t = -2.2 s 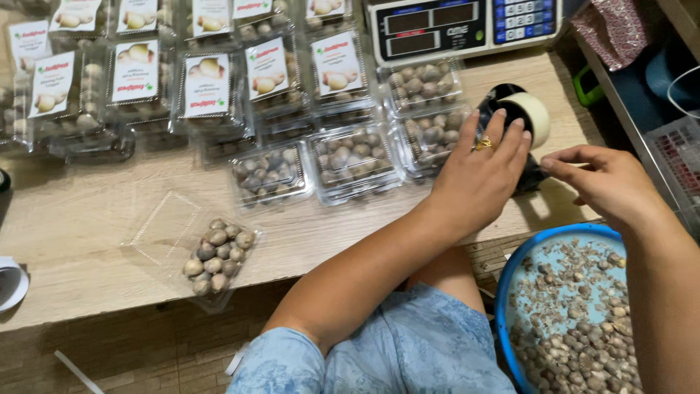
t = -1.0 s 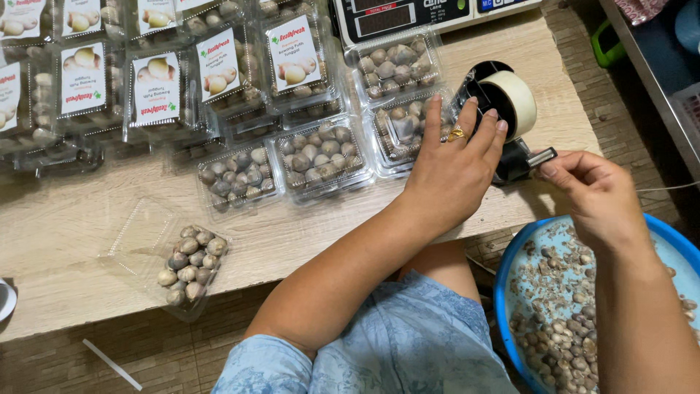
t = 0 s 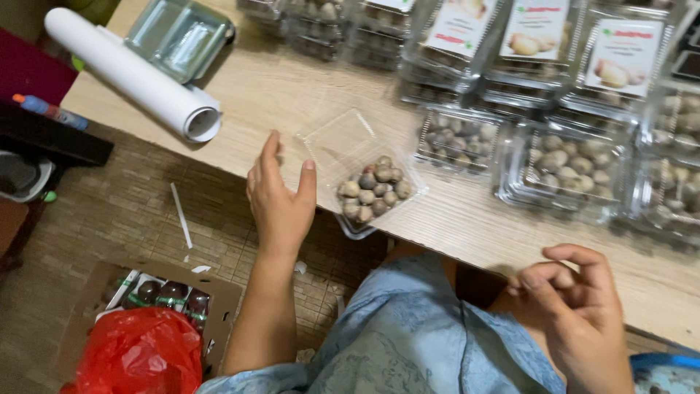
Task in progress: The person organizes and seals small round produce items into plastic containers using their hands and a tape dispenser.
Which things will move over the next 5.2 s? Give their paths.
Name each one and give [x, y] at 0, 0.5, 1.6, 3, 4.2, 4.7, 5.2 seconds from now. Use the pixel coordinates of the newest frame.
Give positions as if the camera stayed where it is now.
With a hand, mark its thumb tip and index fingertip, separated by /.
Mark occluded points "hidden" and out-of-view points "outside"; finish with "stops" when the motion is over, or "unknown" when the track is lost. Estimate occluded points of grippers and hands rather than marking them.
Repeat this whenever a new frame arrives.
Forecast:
clear clamshell of garlic bulbs: [374, 192] [375, 193] [397, 201] [395, 201] [473, 139] [455, 141] [298, 122]
clear clamshell of darker garlic bulbs: [459, 141] [459, 141] [459, 141] [459, 141] [459, 141] [454, 155] [301, 134]
small strip of clear tape: [512, 274] [444, 243] [420, 244] [399, 229] hidden hidden hidden
left hand: [311, 166]/[279, 137] [308, 141]/[286, 113] [389, 238]/[407, 203] [379, 234]/[408, 205] [433, 121]/[412, 109] [443, 129]/[424, 124] [283, 121]/[276, 135]
right hand: [536, 280]/[552, 256] [459, 252]/[469, 239] [428, 250]/[447, 251] [407, 238]/[401, 232] [476, 166]/[474, 172] [454, 230]/[462, 204] [345, 153]/[363, 129]

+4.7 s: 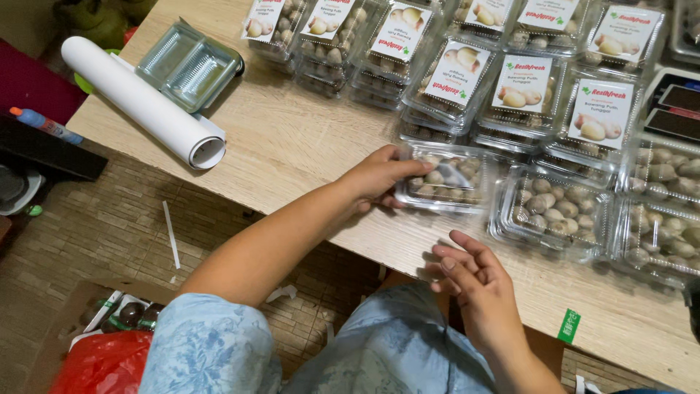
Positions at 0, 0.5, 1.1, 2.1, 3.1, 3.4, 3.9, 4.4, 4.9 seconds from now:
clear clamshell of garlic bulbs: [443, 177] [294, 155] [255, 95] [246, 96] stops
clear clamshell of darker garlic bulbs: [442, 192] [298, 167] [256, 107] [263, 114] hidden hidden hidden hidden hidden
stacked clear clamshells of garlic: [556, 210] [556, 210] [556, 210] [553, 211] [308, 132] [301, 115] stops
stacked clear clamshells of garlic: [662, 239] [662, 239] [662, 239] [662, 239] [662, 239] [662, 239] [662, 239] [656, 254] [413, 201]
left hand: [432, 169]/[414, 161] [281, 155]/[273, 166] [226, 98]/[242, 109] [529, 186]/[489, 169] [282, 135]/[283, 147] [275, 122]/[279, 133] [548, 249]/[524, 218] [635, 247]/[581, 217] [407, 214]/[362, 207]
right hand: [442, 264]/[450, 239] [339, 188]/[356, 164] [448, 310]/[425, 262] [561, 270]/[569, 267] [321, 160]/[336, 146] [334, 146]/[346, 136] [663, 314]/[648, 307] [682, 301]/[668, 299] [441, 224]/[452, 203]

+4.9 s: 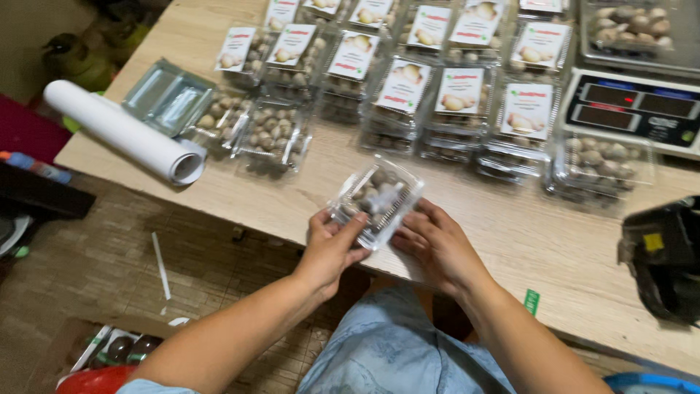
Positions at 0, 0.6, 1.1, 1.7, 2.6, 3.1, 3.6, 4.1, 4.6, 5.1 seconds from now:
stacked clear clamshells of garlic: [375, 200] [325, 141] [326, 148] stops
clear clamshell of garlic bulbs: [602, 163] [602, 163] [602, 163] [591, 198] [591, 256] [288, 114] [226, 103] [215, 111] stops
clear clamshell of garlic bulbs: hidden hidden hidden [582, 220] [582, 278] [464, 244] [452, 227] [454, 228] [421, 226] [286, 118]
left hand: [368, 210]/[333, 211] [319, 154]/[297, 173] [373, 209]/[347, 190] [513, 272]/[508, 216] [563, 284]/[649, 241] [293, 156]/[291, 70] [243, 118]/[200, 56] [366, 178]/[354, 135] [419, 272]/[402, 197] [299, 164]/[251, 91]
right hand: [397, 216]/[411, 200] [345, 162]/[364, 152] [581, 204]/[581, 210] [573, 248]/[571, 243] [581, 294]/[565, 292] [499, 267]/[491, 274] [498, 241]/[497, 243] [480, 241]/[488, 234] [440, 241]/[448, 228] [303, 128]/[317, 114]

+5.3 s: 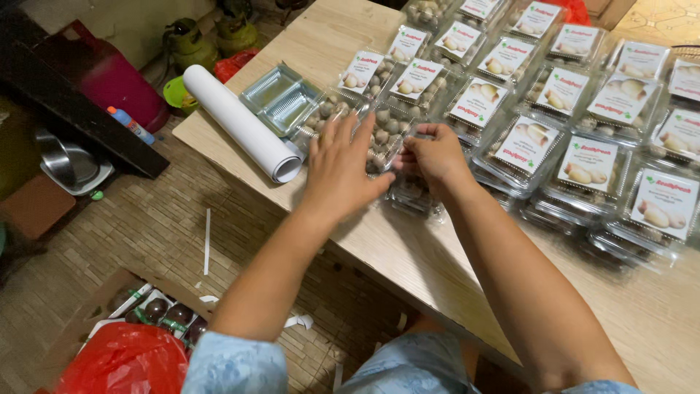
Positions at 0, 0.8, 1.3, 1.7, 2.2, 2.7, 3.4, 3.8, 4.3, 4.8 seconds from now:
stacked clear clamshells of garlic: [413, 192] [428, 176] [427, 171] [429, 177] stops
nested empty clear clamshells: [280, 97] [280, 97] [280, 97] [280, 97] [280, 97] [284, 89] [285, 89] [287, 88] [286, 88] [291, 83]
left hand: [392, 181]/[370, 120] [389, 214]/[380, 216] [408, 215]/[402, 210] [410, 232]/[408, 230] [281, 127]/[290, 118] [288, 127]/[293, 125] [295, 120]/[294, 117] [295, 120]/[294, 117] [296, 116]/[293, 116] [280, 93]/[295, 89]
right hand: [405, 138]/[417, 131] [435, 215]/[441, 193] [424, 216]/[432, 193] [463, 247]/[482, 226] [520, 323]/[539, 315] [513, 320]/[525, 312] [517, 323]/[525, 316] [515, 322]/[524, 316] stops

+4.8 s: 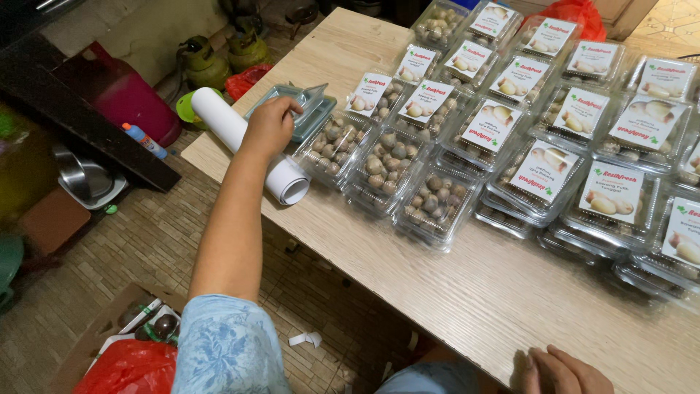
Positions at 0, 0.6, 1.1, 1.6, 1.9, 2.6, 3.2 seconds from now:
nested empty clear clamshells: [295, 106] [280, 71] [271, 60] [566, 195] outside [568, 340] [614, 158]
left hand: [285, 117]/[300, 112] [274, 84]/[280, 68] [254, 41]/[226, 12] [502, 197]/[526, 110] [543, 385]/outside [498, 320]/[523, 284] [542, 185]/[555, 134]
right hand: [523, 356]/[535, 349] [524, 354]/[535, 352] [526, 353]/[534, 350] outside/[655, 393] outside outside outside

